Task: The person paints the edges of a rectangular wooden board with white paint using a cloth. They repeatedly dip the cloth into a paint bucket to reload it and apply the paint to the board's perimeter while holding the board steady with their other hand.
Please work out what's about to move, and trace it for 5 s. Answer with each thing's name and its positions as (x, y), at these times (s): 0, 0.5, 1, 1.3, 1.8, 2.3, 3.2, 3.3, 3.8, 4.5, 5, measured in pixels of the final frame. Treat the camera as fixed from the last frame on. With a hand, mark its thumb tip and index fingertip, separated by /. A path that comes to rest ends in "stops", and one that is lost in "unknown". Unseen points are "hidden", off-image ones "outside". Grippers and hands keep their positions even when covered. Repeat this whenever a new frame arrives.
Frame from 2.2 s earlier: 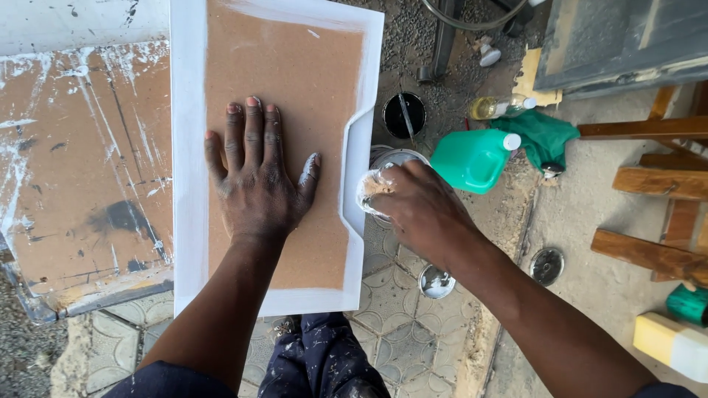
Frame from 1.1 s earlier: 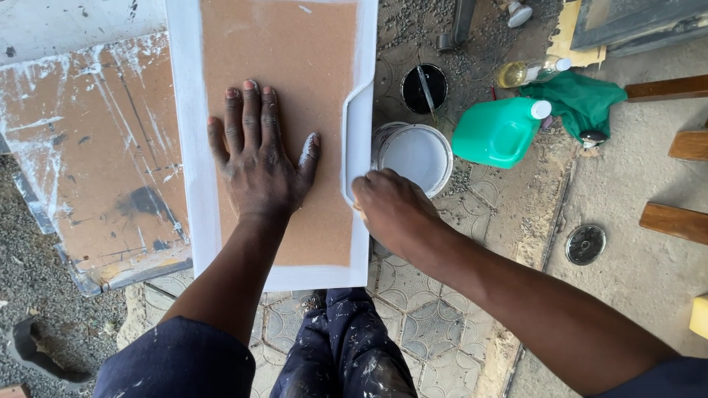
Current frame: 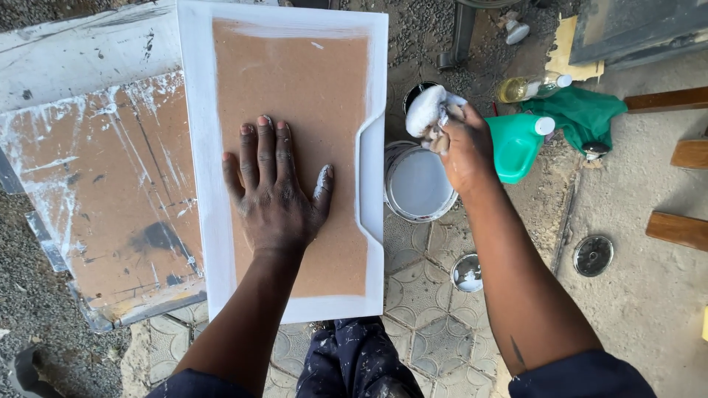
wooden board with white-painted edges: (290, 168) (291, 173) (286, 174) (275, 171) (279, 172) (282, 167) (297, 164) (298, 165) (297, 164) (291, 169) (286, 169)
paint-soaked white cloth wad: (429, 114) (400, 175) (401, 39) (390, 97) (404, 154) (392, 247) (369, 152) (377, 204) (348, 176) (365, 225) (396, 224)
left hand: (329, 166)/(280, 123) (330, 162)/(282, 120) (332, 163)/(282, 122) (333, 165)/(284, 122) (334, 164)/(286, 122) (330, 165)/(283, 125) (306, 170)/(280, 124) (303, 171)/(282, 125) (299, 179)/(281, 128) (319, 165)/(279, 127) (326, 166)/(282, 125)
right hand: (438, 122)/(436, 99) (408, 167)/(405, 150) (419, 24)/(406, 30) (382, 67)/(365, 74) (411, 152)/(402, 138) (385, 234)/(390, 237) (372, 167)/(378, 151) (372, 200)/(373, 187) (351, 183)/(349, 170) (358, 234)/(371, 221) (402, 216)/(400, 204)

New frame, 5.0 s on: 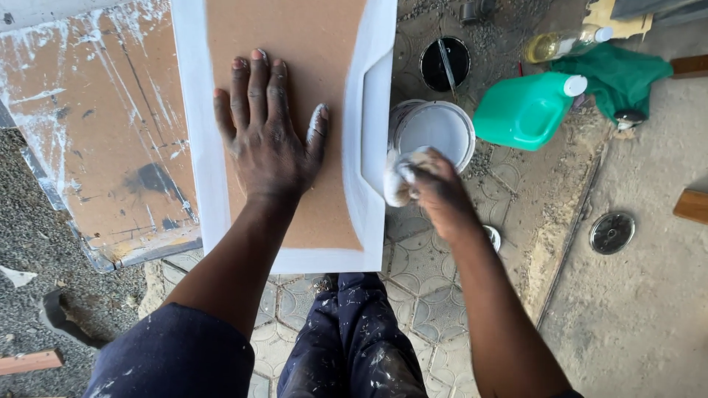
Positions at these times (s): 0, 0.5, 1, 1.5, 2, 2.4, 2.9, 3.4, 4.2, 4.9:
wooden board with white-painted edges: (288, 119) (289, 115) (298, 112) (314, 126) (228, 148) stops
paint-soaked white cloth wad: (400, 179) (437, 253) (357, 312) (388, 249) (414, 124) (452, 157) (422, 132) (422, 141) (413, 156) (425, 165)
left hand: (325, 109)/(277, 61) (306, 108)/(274, 66) (261, 168)/(171, 146) (257, 147)/(256, 140) (264, 223)/(282, 250) (392, 241)/(388, 272) (443, 208)/(424, 193) (427, 206)/(407, 194) (388, 187)/(384, 175) (356, 113)/(332, 167)
right hand: (407, 169)/(406, 159) (457, 247)/(450, 240) (386, 305)/(374, 287) (415, 246)/(411, 229) (441, 131)/(442, 100) (453, 163)/(460, 147) (419, 136)/(424, 126) (429, 130)/(423, 135) (411, 146)/(409, 148) (435, 169)/(432, 148)

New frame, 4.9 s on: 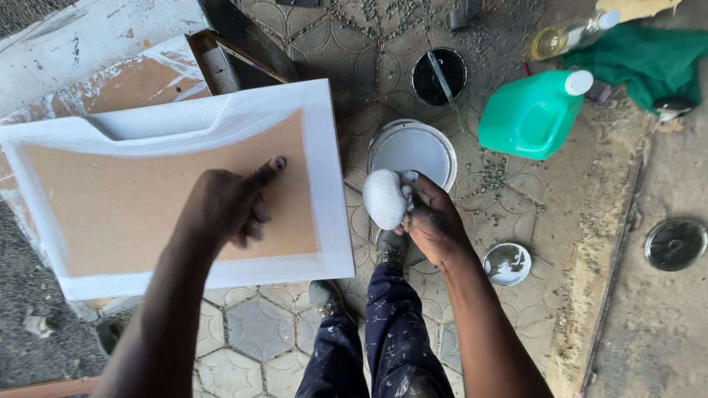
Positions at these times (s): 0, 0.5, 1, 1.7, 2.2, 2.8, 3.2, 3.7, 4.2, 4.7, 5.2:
wooden board with white-painted edges: (183, 196) (178, 191) (192, 187) (189, 186) (192, 189) (191, 188) (191, 188) (192, 190) (190, 183) (185, 188) (178, 191)
paint-soaked white cloth wad: (386, 199) (374, 266) (372, 293) (364, 295) (342, 82) (351, 110) (350, 108) (341, 82) (374, 282) (363, 160) (351, 79)
left hand: (283, 160)/(268, 216) (267, 142)/(256, 216) (263, 131)/(247, 204) (261, 124)/(254, 207) (268, 130)/(259, 208) (271, 129)/(261, 206) (272, 127)/(259, 207) (269, 127)/(257, 205) (266, 122)/(261, 202) (266, 121)/(258, 203) (257, 118)/(242, 201)
right hand: (399, 203)/(392, 181) (377, 261)/(377, 253) (373, 289)/(370, 286) (366, 296)/(361, 287) (341, 74)/(340, 64) (349, 103)/(347, 112) (351, 99)/(364, 90) (354, 58)/(343, 62) (364, 255)/(357, 255) (344, 128)/(335, 137) (351, 56)/(355, 59)

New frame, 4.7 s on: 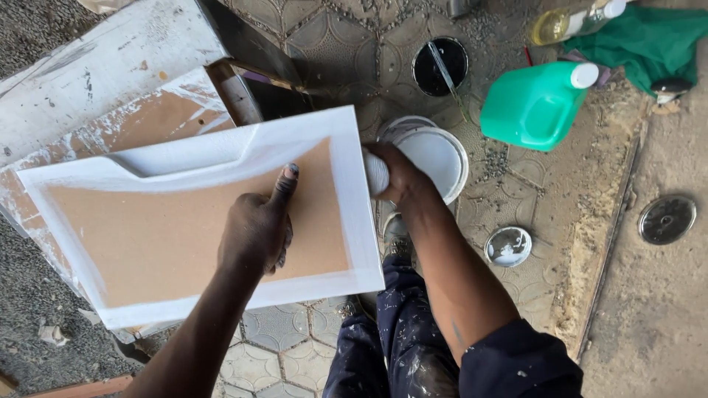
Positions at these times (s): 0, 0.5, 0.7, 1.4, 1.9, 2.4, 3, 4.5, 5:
paint-soaked white cloth wad: (375, 174) (369, 109) (394, 286) (339, 113) (394, 290) (354, 38) (406, 146) (376, 136) (410, 299)
left hand: (293, 162)/(291, 241) (288, 164)/(280, 245) (284, 164)/(280, 248) (281, 170)/(280, 249) (279, 174)/(280, 250) (277, 171)/(278, 250) (285, 168)/(293, 236) (311, 174)/(289, 241) (299, 184)/(291, 249)
right hand: (356, 145)/(346, 152) (368, 89)/(371, 89) (386, 261)/(391, 261) (347, 107)/(361, 89) (406, 299)/(381, 288) (348, 36)/(348, 9) (404, 151)/(407, 133) (368, 112)/(352, 125) (408, 279)/(395, 279)

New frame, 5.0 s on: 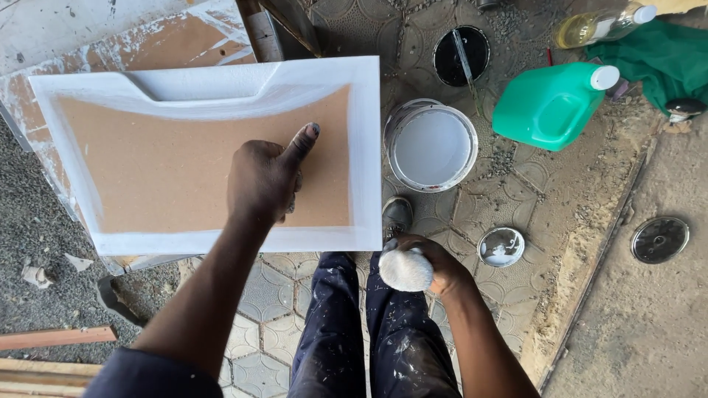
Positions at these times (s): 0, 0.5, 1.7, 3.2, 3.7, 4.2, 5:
wooden board with white-painted edges: (219, 160) (228, 165) (232, 149) (232, 149) (231, 154) (260, 131) (264, 128)
paint-soaked white cloth wad: (405, 270) (344, 300) (432, 145) (419, 155) (429, 169) (440, 187) (393, 99)
left hand: (316, 124)/(299, 190) (242, 238)/(255, 245) (399, 213)/(408, 212) (381, 249)/(386, 255) (297, 251)/(284, 199) (356, 204)/(350, 133) (318, 70)/(270, 19)
right hand: (406, 250)/(393, 249) (363, 279)/(347, 269) (424, 146)/(435, 132) (423, 145)/(417, 153) (443, 161)/(421, 157) (457, 182)/(445, 191) (401, 109)/(404, 89)

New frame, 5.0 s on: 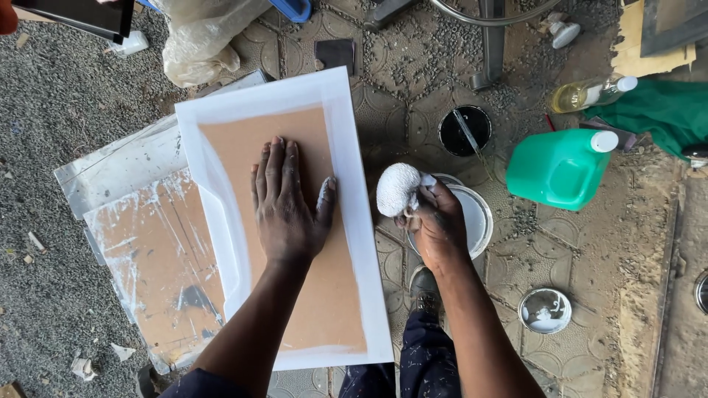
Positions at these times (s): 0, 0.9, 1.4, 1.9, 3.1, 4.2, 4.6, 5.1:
wooden board with white-painted edges: (290, 223) (286, 218) (284, 214) stops
paint-soaked white cloth wad: (399, 190) (385, 222) (387, 228) (364, 97) (364, 39) (366, 112) (366, 182) (352, 72)
left hand: (332, 180)/(292, 146) (339, 182)/(292, 141) (342, 181)/(292, 142) (342, 178)/(292, 140) (340, 182)/(290, 144) (333, 181)/(287, 143) (312, 181)/(290, 141) (315, 183)/(289, 142)
right hand: (407, 198)/(408, 181) (388, 203)/(389, 195) (382, 203)/(382, 202) (375, 90)/(374, 85) (377, 26)/(364, 38) (375, 93)/(370, 106) (370, 198)/(378, 191) (372, 82)/(365, 61)

